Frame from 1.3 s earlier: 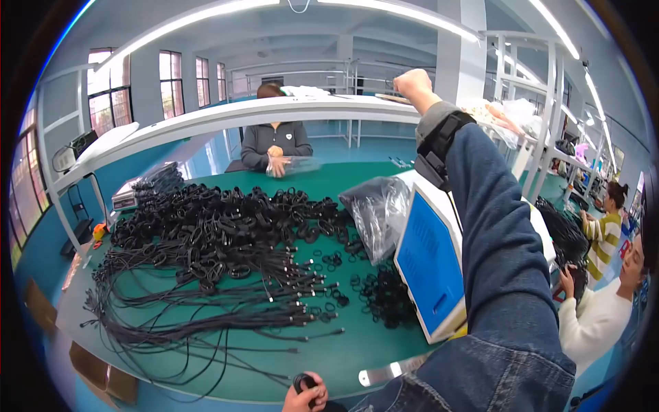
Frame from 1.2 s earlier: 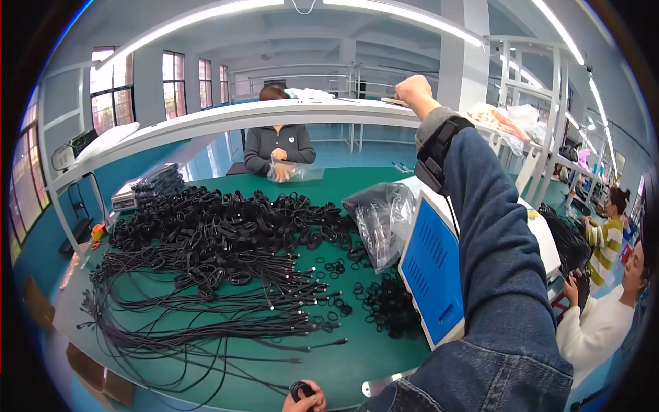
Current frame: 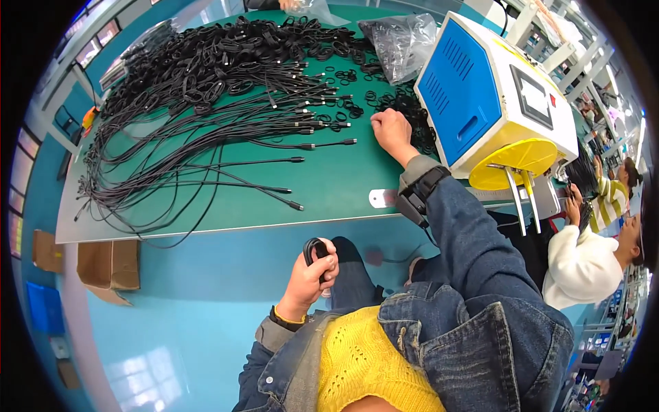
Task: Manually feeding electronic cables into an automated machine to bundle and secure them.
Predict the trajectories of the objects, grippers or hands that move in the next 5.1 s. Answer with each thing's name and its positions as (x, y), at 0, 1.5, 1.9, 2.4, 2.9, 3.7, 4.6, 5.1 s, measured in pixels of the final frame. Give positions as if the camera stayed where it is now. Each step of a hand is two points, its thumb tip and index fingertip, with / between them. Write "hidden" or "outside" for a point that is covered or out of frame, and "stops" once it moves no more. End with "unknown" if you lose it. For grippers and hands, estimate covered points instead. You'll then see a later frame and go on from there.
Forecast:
coiled black cable: (315, 253) (376, 132) (418, 243) (422, 258) (429, 253) (386, 212) (388, 205) (376, 220)
small black elastic band: hidden (430, 193) (437, 253) (439, 253) (427, 260) (386, 206) (388, 202) hidden
left hand: (332, 261)/(331, 252) (392, 151)/(388, 139) (433, 252)/(428, 241) (436, 272)/(429, 265) (438, 268)/(433, 258) (369, 196)/(402, 198) (386, 217)/(401, 186) (399, 237)/(397, 227)
right hand: (372, 117)/(372, 119) (432, 193)/(429, 195) (444, 253)/(439, 254) (444, 268)/(436, 253) (433, 274)/(428, 239) (416, 195)/(403, 188) (422, 159)/(420, 152) (387, 225)/(395, 218)

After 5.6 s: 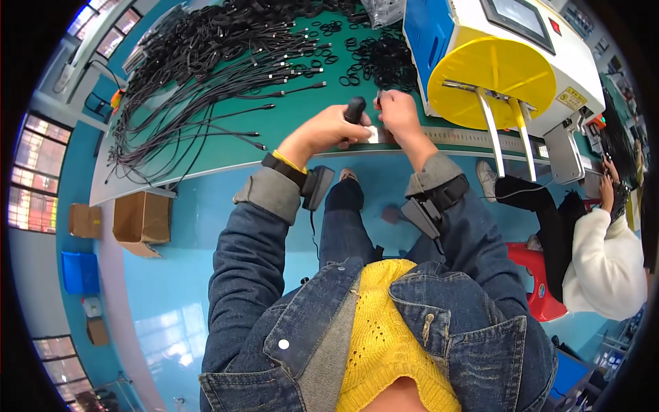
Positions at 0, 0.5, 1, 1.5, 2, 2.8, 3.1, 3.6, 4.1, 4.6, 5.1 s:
coiled black cable: (354, 110) (328, 163) hidden hidden hidden hidden hidden hidden hidden hidden hidden
black USB cable: (201, 134) (201, 134) (201, 134) (201, 134) (206, 135) (328, 163) (342, 150) (435, 145) (473, 143) (457, 112) (448, 104)
left hand: (363, 124)/(363, 122) (327, 127)/(342, 168) (205, 62)/(215, 55) (213, 136)/(213, 127) (214, 134)/(213, 134) (353, 164)/(354, 157) (361, 150)/(360, 145) (449, 141)/(446, 144) (483, 139)/(475, 143) (466, 108)/(468, 101) (466, 107)/(470, 95)
right hand: (380, 98)/(374, 106) (401, 114)/(395, 115) (403, 120)/(394, 114) (408, 108)/(399, 99) (401, 107)/(396, 101) (409, 102)/(394, 93) (439, 171)/(439, 161) (506, 209)/(531, 192) (531, 185)/(547, 173) (512, 130)/(516, 128) (495, 151)/(497, 158)

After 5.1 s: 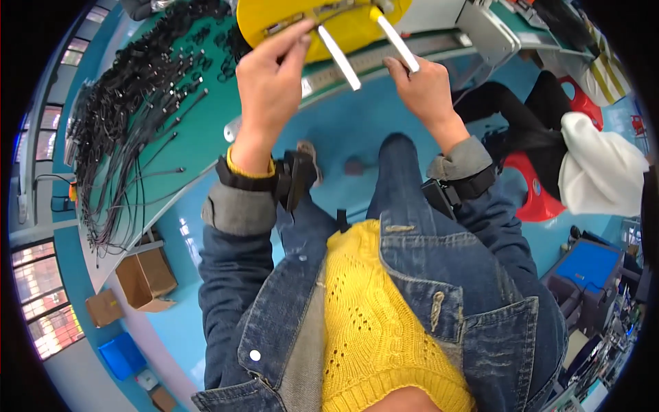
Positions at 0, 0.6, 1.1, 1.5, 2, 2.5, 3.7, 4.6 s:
black USB cable: (273, 57) (264, 92) (337, 55) (361, 50) (360, 38) (357, 43) (364, 157) (312, 185)
left hand: (307, 44)/(308, 30) (301, 57)/(299, 40) (317, 90)/(313, 68) (344, 83)/(337, 56) (376, 72)/(374, 47) (348, 60)/(316, 15) (361, 158)/(347, 151) (322, 173)/(331, 184)
right hand: (388, 66)/(398, 72) (404, 126)/(408, 128) (406, 127)/(408, 126) (404, 75)/(402, 55) (383, 65)/(395, 47) (378, 62)/(404, 7) (377, 147)/(378, 134) (322, 172)/(318, 160)

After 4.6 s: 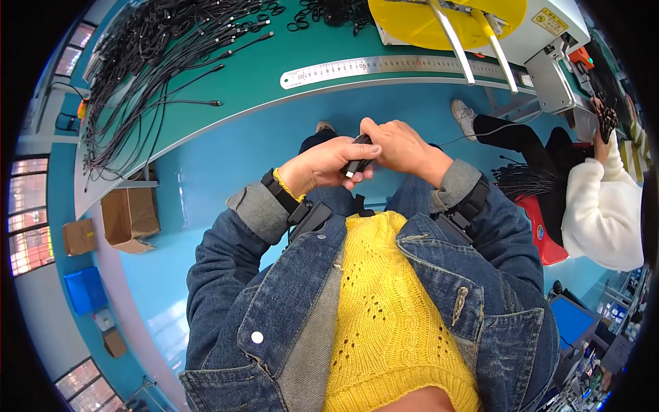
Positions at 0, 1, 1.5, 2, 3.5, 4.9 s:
black USB cable: (358, 156) (343, 157) (265, 135) (251, 108) (345, 134) hidden
black USB cable: hidden (167, 91) (167, 91) (167, 91) (167, 91) (162, 109)
small black elastic band: hidden hidden hidden (275, 66) (353, 130) hidden
left hand: (377, 146)/(378, 161) (357, 174)/(354, 177) (286, 138)/(285, 140) (274, 104)/(272, 103) (363, 163)/(365, 142) (179, 100)/(180, 97)
right hand: (369, 147)/(370, 134) (344, 152)/(339, 154) (288, 53)/(290, 45) (283, 59)/(282, 67) (352, 113)/(360, 114) (363, 127)/(362, 106)

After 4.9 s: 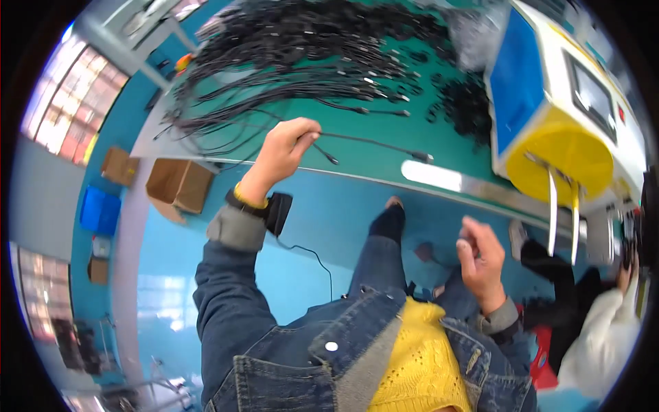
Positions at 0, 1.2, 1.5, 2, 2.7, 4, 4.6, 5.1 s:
black USB cable: (299, 135) (516, 168) (520, 170) (500, 185) (563, 215) (559, 220) (564, 229) (560, 247)
left hand: (315, 134)/(317, 132) (542, 179)/(544, 174) (540, 174)/(543, 168) (527, 182)/(532, 172) (530, 222)/(540, 207) (547, 219)/(558, 180) (549, 227)/(563, 211) (546, 252)/(555, 238)
right hand: (459, 243)/(465, 225) (559, 200)/(564, 197) (549, 196)/(549, 205) (503, 270)/(502, 274) (538, 254)/(535, 250) (552, 223)/(579, 193) (549, 226)/(574, 207) (548, 245)/(562, 237)

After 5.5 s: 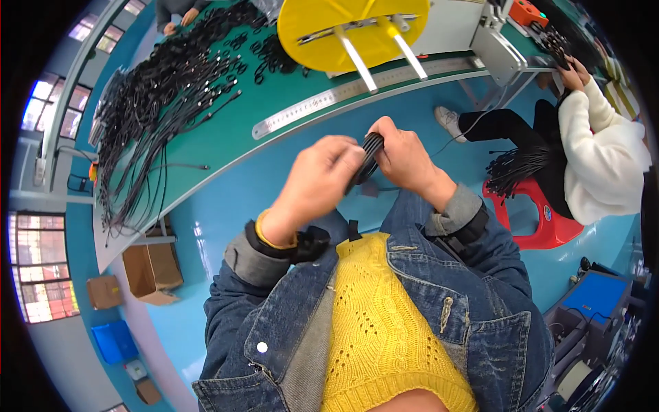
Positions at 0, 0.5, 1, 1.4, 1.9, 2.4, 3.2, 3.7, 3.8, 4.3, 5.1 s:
black USB cable: (368, 158) (338, 176) (349, 178) (347, 187) (337, 191) (304, 191) (254, 150) (279, 154) (287, 161) (312, 173) (313, 170)
small black elastic band: hidden hidden hidden hidden hidden hidden (274, 137) (302, 152) (307, 142) (316, 188) (313, 169)
left hand: (350, 144)/(350, 139) (349, 142)/(359, 172) (365, 177)/(359, 193) (360, 193)/(358, 208) (349, 198)/(345, 207) (318, 207)/(317, 209) (271, 149)/(271, 144) (299, 160)/(301, 155) (304, 171)/(308, 166) (324, 197)/(331, 185) (307, 184)/(320, 170)
right hand: (378, 142)/(376, 132) (341, 160)/(347, 151) (342, 181)/(344, 168) (345, 182)/(347, 176) (344, 181)/(341, 181) (309, 188)/(299, 177) (274, 138)/(281, 144) (307, 153)/(300, 157) (313, 152)/(306, 150) (326, 193)/(306, 170) (321, 158)/(325, 154)

